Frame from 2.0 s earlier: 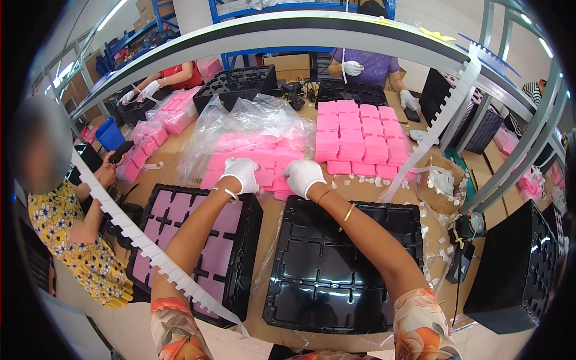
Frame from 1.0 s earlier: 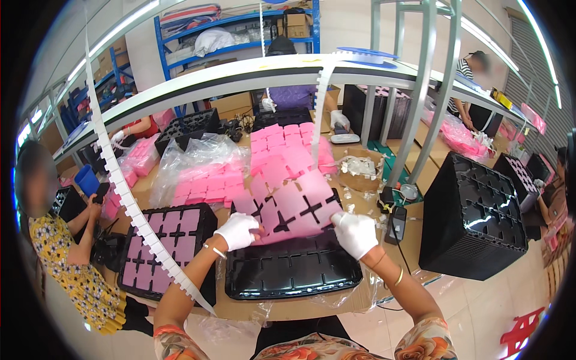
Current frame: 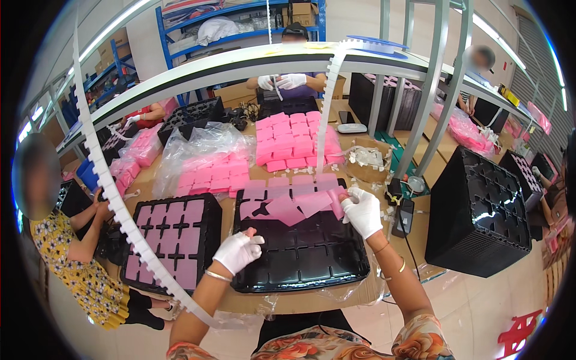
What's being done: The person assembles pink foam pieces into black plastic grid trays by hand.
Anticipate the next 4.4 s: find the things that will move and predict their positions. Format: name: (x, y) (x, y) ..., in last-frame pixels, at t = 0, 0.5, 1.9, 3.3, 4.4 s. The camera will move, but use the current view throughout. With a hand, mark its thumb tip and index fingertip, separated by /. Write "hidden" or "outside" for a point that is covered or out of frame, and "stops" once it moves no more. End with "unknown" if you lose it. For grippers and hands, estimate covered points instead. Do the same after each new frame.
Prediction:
pink foam grid sheet: (292, 198) (292, 196) (295, 235) stops
left hand: (249, 231)/(249, 229) (252, 207)/(250, 211) (228, 247)/(218, 236) (252, 206)/(251, 199) (258, 261)/(256, 241)
right hand: (342, 196)/(344, 194) (346, 201)/(346, 196) (354, 266)/(349, 259) (334, 199)/(330, 191) (344, 250)/(341, 236)

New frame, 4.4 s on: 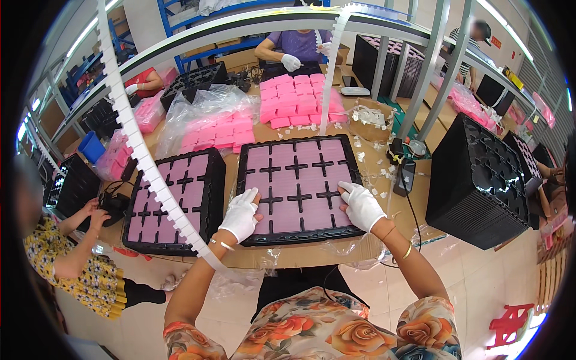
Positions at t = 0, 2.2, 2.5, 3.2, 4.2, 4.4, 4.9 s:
pink foam grid sheet: (298, 186) (171, 197) (168, 199) (163, 202) stops
black plastic grid tray: (299, 190) (173, 202) (172, 203) (166, 205) stops
long white sticker strip: (148, 166) (148, 166) (148, 166) (185, 148) (187, 157) (170, 160) (170, 153)
small white sticker: hidden hidden hidden hidden hidden (255, 192) (264, 165)
left hand: (260, 216)/(258, 196) (137, 214)/(130, 212) (135, 217)/(127, 212) (220, 223)/(234, 201) (251, 221)/(247, 222) (240, 232)/(236, 237) (253, 249)/(247, 248)
right hand: (345, 205)/(342, 191) (200, 212)/(220, 189) (199, 231)/(208, 202) (253, 247)/(253, 216) (265, 227)/(268, 223) (265, 186)/(265, 184) (268, 158)/(267, 158)

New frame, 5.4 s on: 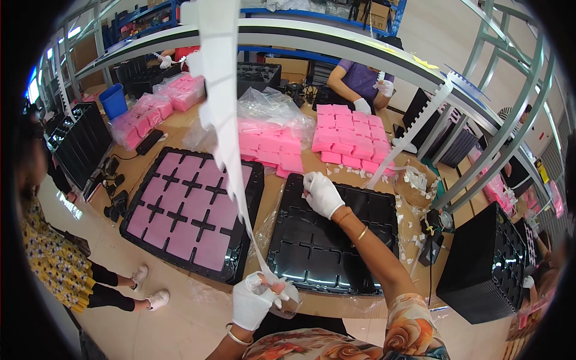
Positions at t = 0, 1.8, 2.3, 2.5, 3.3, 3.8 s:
long white sticker strip: (227, 148) (215, 182) (211, 184) (210, 187) (216, 197) (166, 204)
small white sticker: hidden hidden hidden hidden (306, 305) (378, 272)
left hand: (284, 285)/(280, 284) (267, 302)/(259, 304) (269, 300)/(260, 301) (275, 298)/(268, 296) (297, 305)/(291, 298) (279, 309)/(274, 307)
right hand: (309, 191)/(313, 190) (297, 257)/(298, 256) (302, 264)/(301, 263) (310, 275)/(314, 274) (315, 309)/(316, 306) (383, 268)/(384, 268)

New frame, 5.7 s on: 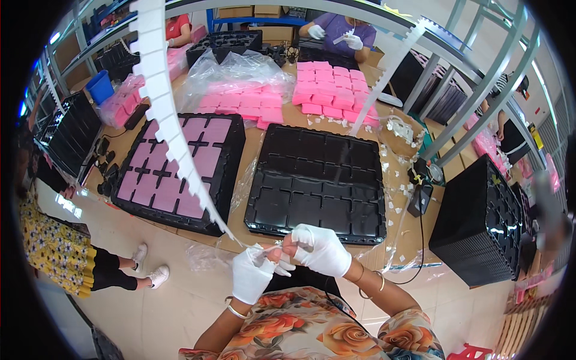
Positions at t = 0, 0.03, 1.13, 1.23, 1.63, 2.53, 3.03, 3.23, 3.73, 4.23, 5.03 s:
long white sticker strip: (176, 144) (172, 143) (172, 137) (166, 137) (143, 113) (143, 97) (191, 78) stops
left hand: (280, 250)/(277, 250) (279, 249)/(276, 250) (239, 235)/(234, 235) (239, 235)/(233, 235) (228, 237)/(222, 237) (223, 235)/(217, 233) (172, 225)/(160, 217) (236, 209)/(233, 198) (261, 116)/(266, 113) (253, 118)/(261, 112) (257, 118)/(257, 118)
right hand: (288, 251)/(290, 246) (289, 250)/(289, 246) (365, 157)/(366, 157) (364, 157)/(365, 157) (363, 157)/(362, 155) (358, 154)/(359, 154) (360, 153)/(359, 152) (360, 156)/(359, 156) (359, 156)/(361, 154) (367, 163)/(367, 161) (369, 162)/(368, 161)

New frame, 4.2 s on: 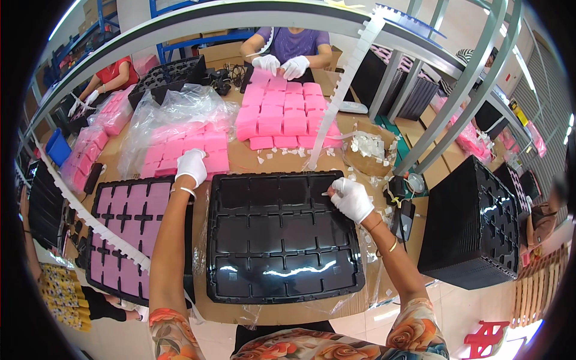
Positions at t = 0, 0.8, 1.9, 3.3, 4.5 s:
pink foam grid sheet: (187, 153) (188, 150) (186, 147) (294, 191) (291, 244)
left hand: (199, 166)/(206, 156) (204, 162)/(205, 162) (221, 155)/(213, 148) (240, 217)/(244, 215) (238, 269)/(243, 262)
right hand: (332, 194)/(332, 192) (334, 192)/(333, 191) (234, 147)/(238, 141) (345, 218)/(345, 215) (348, 271)/(348, 270)

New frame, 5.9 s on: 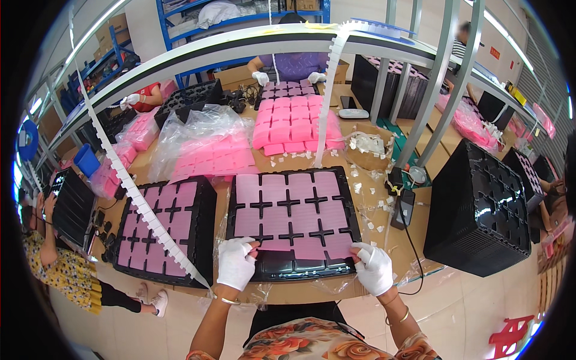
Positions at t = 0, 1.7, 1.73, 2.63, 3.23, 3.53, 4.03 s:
pink foam grid sheet: (292, 216) (291, 218) (291, 219) (281, 221) (298, 225) (295, 227) (293, 226)
left hand: (255, 251)/(258, 246) (334, 253)/(330, 249) (332, 252)/(328, 248) (253, 203)/(258, 192) (262, 189)/(263, 181) (251, 184)/(251, 180) (273, 186)/(275, 182)
right hand: (359, 258)/(356, 252) (394, 239)/(396, 234) (400, 237)/(402, 232) (291, 209)/(280, 198) (305, 187)/(299, 181) (314, 177)/(308, 173) (318, 185)/(312, 187)

